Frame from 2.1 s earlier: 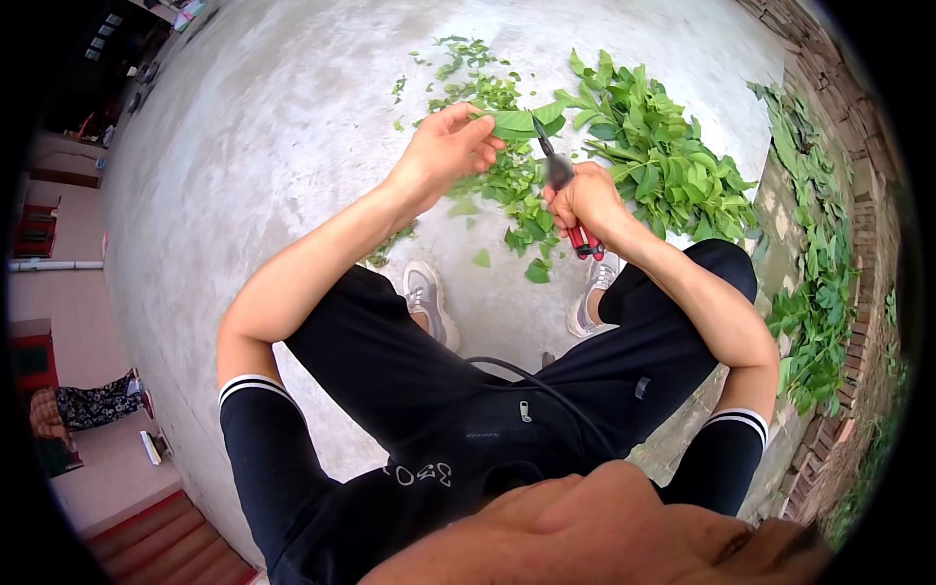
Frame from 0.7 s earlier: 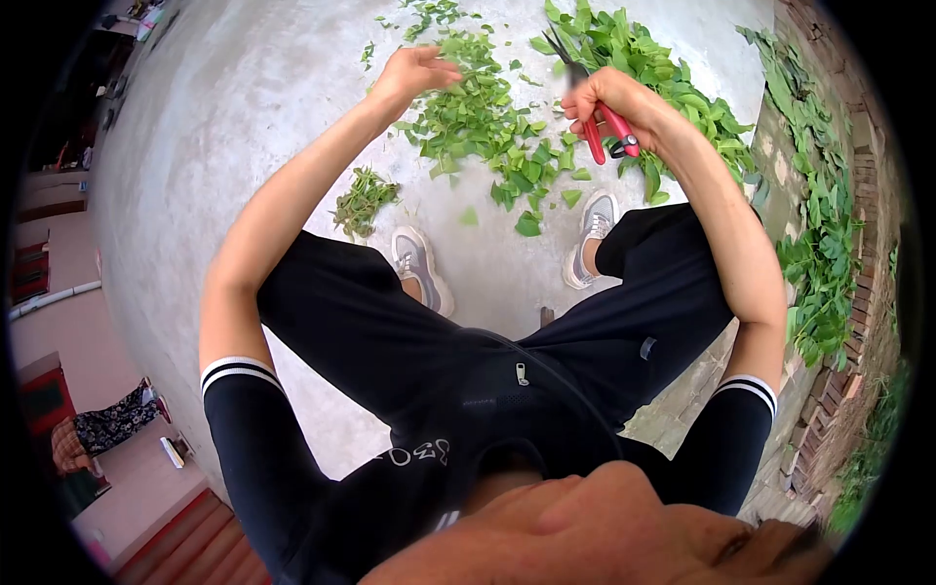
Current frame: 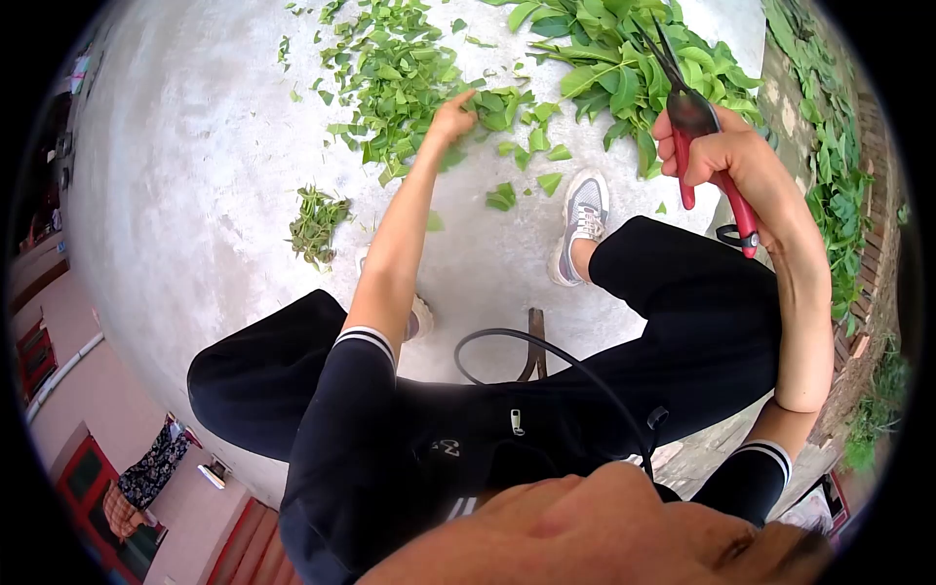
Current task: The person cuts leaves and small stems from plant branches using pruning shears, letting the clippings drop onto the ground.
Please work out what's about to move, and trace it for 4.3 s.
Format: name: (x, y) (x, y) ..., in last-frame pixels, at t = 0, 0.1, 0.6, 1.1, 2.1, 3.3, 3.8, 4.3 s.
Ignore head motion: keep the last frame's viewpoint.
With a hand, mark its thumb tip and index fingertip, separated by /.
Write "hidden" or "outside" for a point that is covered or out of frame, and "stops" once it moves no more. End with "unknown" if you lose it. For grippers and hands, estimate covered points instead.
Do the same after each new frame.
red-handled pruning shears: (692, 117) (705, 110) (713, 104) (739, 117) (741, 237) (505, 348) (597, 268) (689, 229)
long green leafy stem: hidden hidden hidden hidden outside (461, 191) (375, 52) (400, 64)
pile of leaf clippings: (401, 88) (397, 80) (394, 75) (397, 70) (380, 83) stops
left hand: (473, 118)/(472, 93) (437, 69)/(428, 41) (430, 43)/(415, 19) (414, 75)/(401, 57) (443, 108)/(430, 111) (412, 326)/(400, 318) (316, 234)/(307, 243) (283, 241)/(272, 254)
right hand: (685, 168)/(666, 137) (699, 163)/(676, 131) (714, 169)/(682, 127) (736, 178)/(708, 138) (720, 327)/(690, 260) (541, 420)/(465, 368) (602, 343)/(558, 289) (679, 319)/(627, 230)

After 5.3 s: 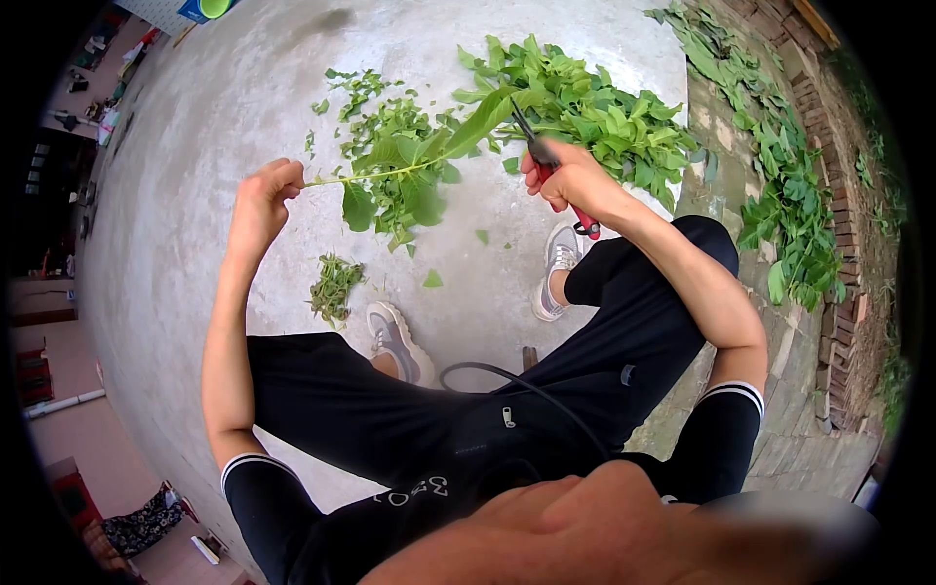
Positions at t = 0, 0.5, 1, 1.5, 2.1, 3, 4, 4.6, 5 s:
red-handled pruning shears: (544, 155) (580, 135) (515, 182) (518, 170) (521, 173) (523, 176) (507, 189) (520, 185) (510, 203)
long green leafy stem: (402, 170) (395, 203) (390, 144) (393, 155) (410, 176) (363, 199) (384, 172) (374, 173) (354, 196)
left hand: (280, 192)/(288, 182) (279, 193)/(286, 185) (293, 200)/(297, 195) (313, 214)/(314, 212) (317, 221)/(319, 217) (280, 207)/(288, 194) (320, 213)/(322, 208) (304, 182)/(307, 176) (278, 180)/(290, 168)
right hand: (547, 190)/(532, 173) (578, 174)/(573, 166) (542, 230)/(513, 220) (532, 216)/(526, 212) (528, 214)/(517, 210) (536, 207)/(533, 202) (528, 229)/(502, 211) (537, 218)/(517, 202) (552, 237)/(509, 224)

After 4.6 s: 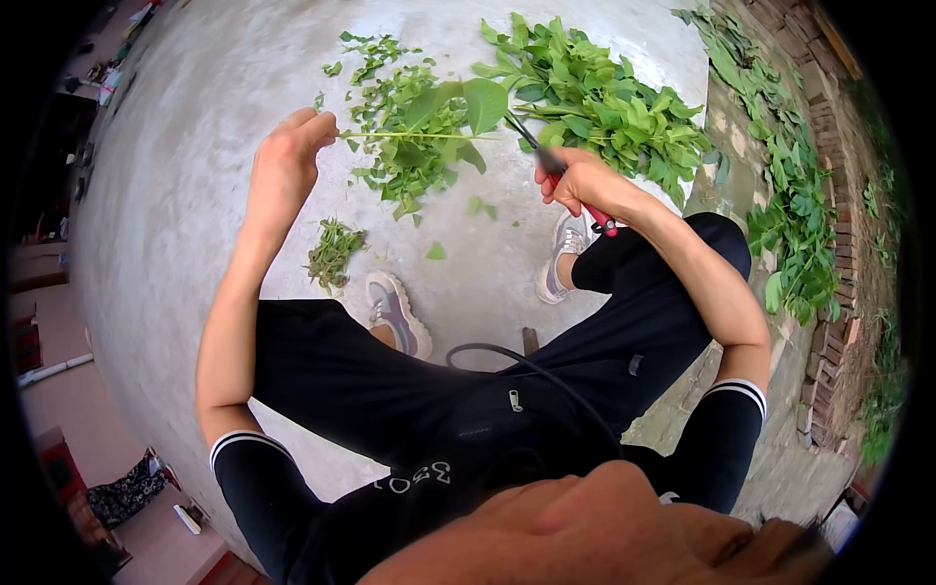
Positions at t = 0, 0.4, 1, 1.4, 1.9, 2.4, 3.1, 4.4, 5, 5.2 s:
red-handled pruning shears: (551, 164) (542, 181) (538, 201) (524, 215) (521, 213) (554, 170) (528, 213) (541, 176) (543, 168) (534, 175)
long green leafy stem: (402, 135) (377, 157) (380, 159) (381, 170) (383, 177) (366, 174) (397, 158) (397, 117) (391, 118) (412, 126)
left hand: (324, 137)/(328, 131) (295, 133)/(310, 121) (304, 130)/(325, 118) (318, 134)/(339, 125) (323, 145)/(346, 135) (312, 152)/(336, 134) (317, 142)/(339, 124) (327, 152)/(328, 147) (320, 157)/(326, 150) (339, 162)/(346, 156)
right hand: (566, 200)/(546, 181) (582, 221)/(538, 202) (575, 241)/(546, 230) (559, 247)/(534, 241) (551, 247)/(542, 239) (568, 208)/(551, 194) (553, 239)/(541, 220) (556, 194)/(555, 173) (566, 186)/(558, 157) (557, 186)/(546, 162)

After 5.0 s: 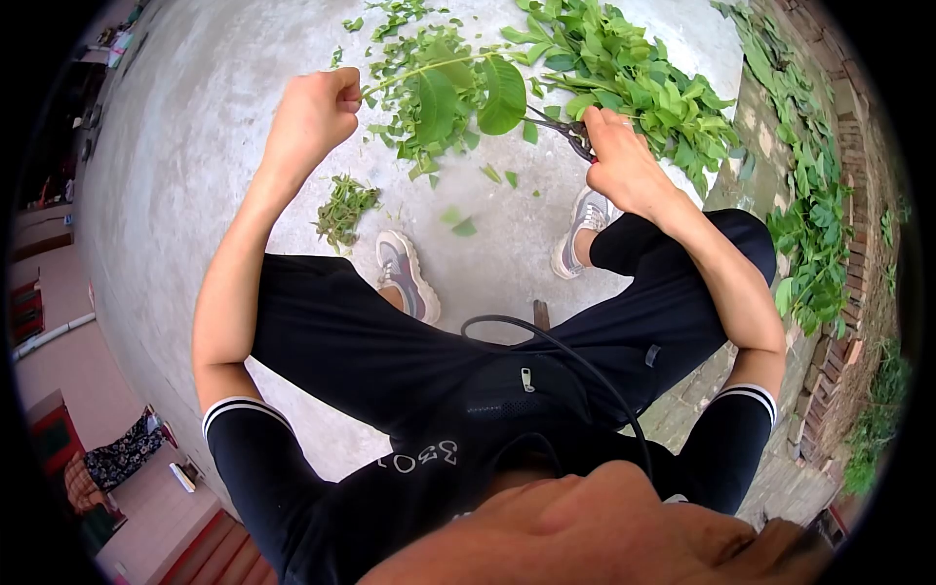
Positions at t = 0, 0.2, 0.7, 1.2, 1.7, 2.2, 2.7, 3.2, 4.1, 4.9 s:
red-handled pruning shears: (579, 139) (568, 146) (561, 146) (559, 155) (589, 138) (587, 147) (583, 154) (584, 135) (561, 163) (551, 176)
long green leafy stem: (420, 70) (442, 81) (446, 92) (459, 99) (422, 77) (454, 110) (452, 114) (435, 83) (470, 99) (478, 100)
left hand: (339, 107)/(345, 100) (359, 114)/(367, 108) (374, 126)/(372, 126) (387, 136)/(384, 137) (341, 111)/(347, 105) (374, 120)/(381, 112) (375, 121)/(382, 111) (378, 108)/(378, 105) (422, 129)/(416, 131) (427, 135)/(425, 132)
right hand: (602, 161)/(595, 130) (592, 159)/(582, 134) (582, 155)/(577, 139) (577, 157)/(575, 148) (614, 154)/(607, 128) (609, 169)/(601, 154) (607, 167)/(598, 159) (603, 158)/(597, 143) (581, 177)/(574, 168) (579, 183)/(567, 169)

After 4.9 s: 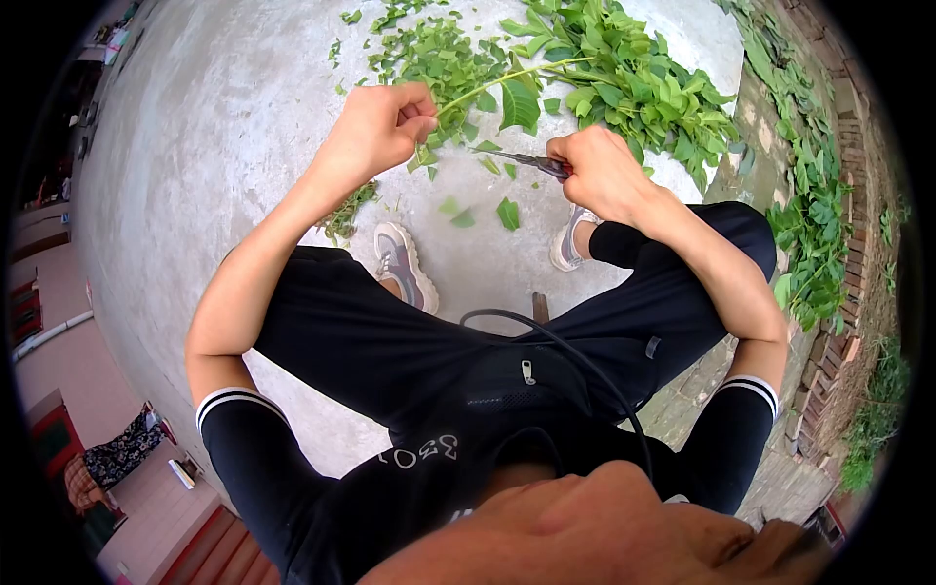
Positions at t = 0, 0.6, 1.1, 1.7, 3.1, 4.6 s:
red-handled pruning shears: (553, 167) (578, 134) (576, 136) (582, 137) (604, 133) (581, 146)
long green leafy stem: (480, 89) (484, 110) (488, 118) (483, 108) (462, 119) (461, 147)
left hand: (427, 124)/(425, 122) (428, 121)/(428, 116) (439, 130)/(437, 127) (432, 120)/(431, 115) (416, 122)/(428, 113) (392, 112)/(410, 111)
right hand: (581, 174)/(568, 160) (601, 145)/(602, 134) (597, 143)/(599, 136) (601, 143)/(600, 136) (630, 168)/(621, 158) (604, 181)/(592, 167)

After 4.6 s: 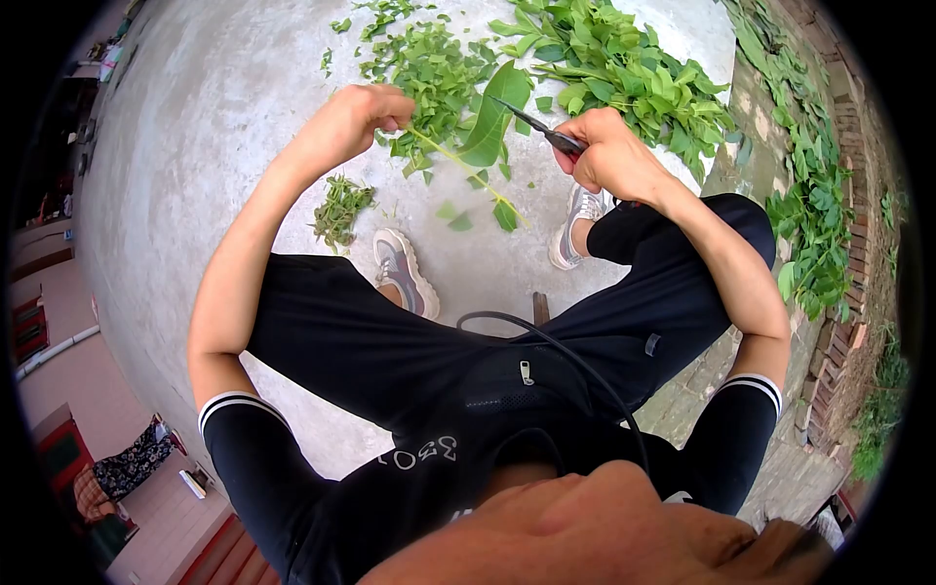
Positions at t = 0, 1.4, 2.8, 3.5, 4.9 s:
red-handled pruning shears: (566, 143) (566, 142) (546, 140) (551, 129) (566, 130)
long green leafy stem: (446, 152) (438, 143) (442, 66) (481, 99) (467, 124)
left hand: (377, 121)/(394, 119) (356, 127)/(384, 125) (399, 103)/(404, 100) (438, 133)/(441, 135) (462, 143)/(467, 155)
right hand: (591, 177)/(578, 164) (594, 181)/(586, 168) (590, 191)/(529, 171) (580, 180)/(529, 158) (575, 175)/(557, 153)

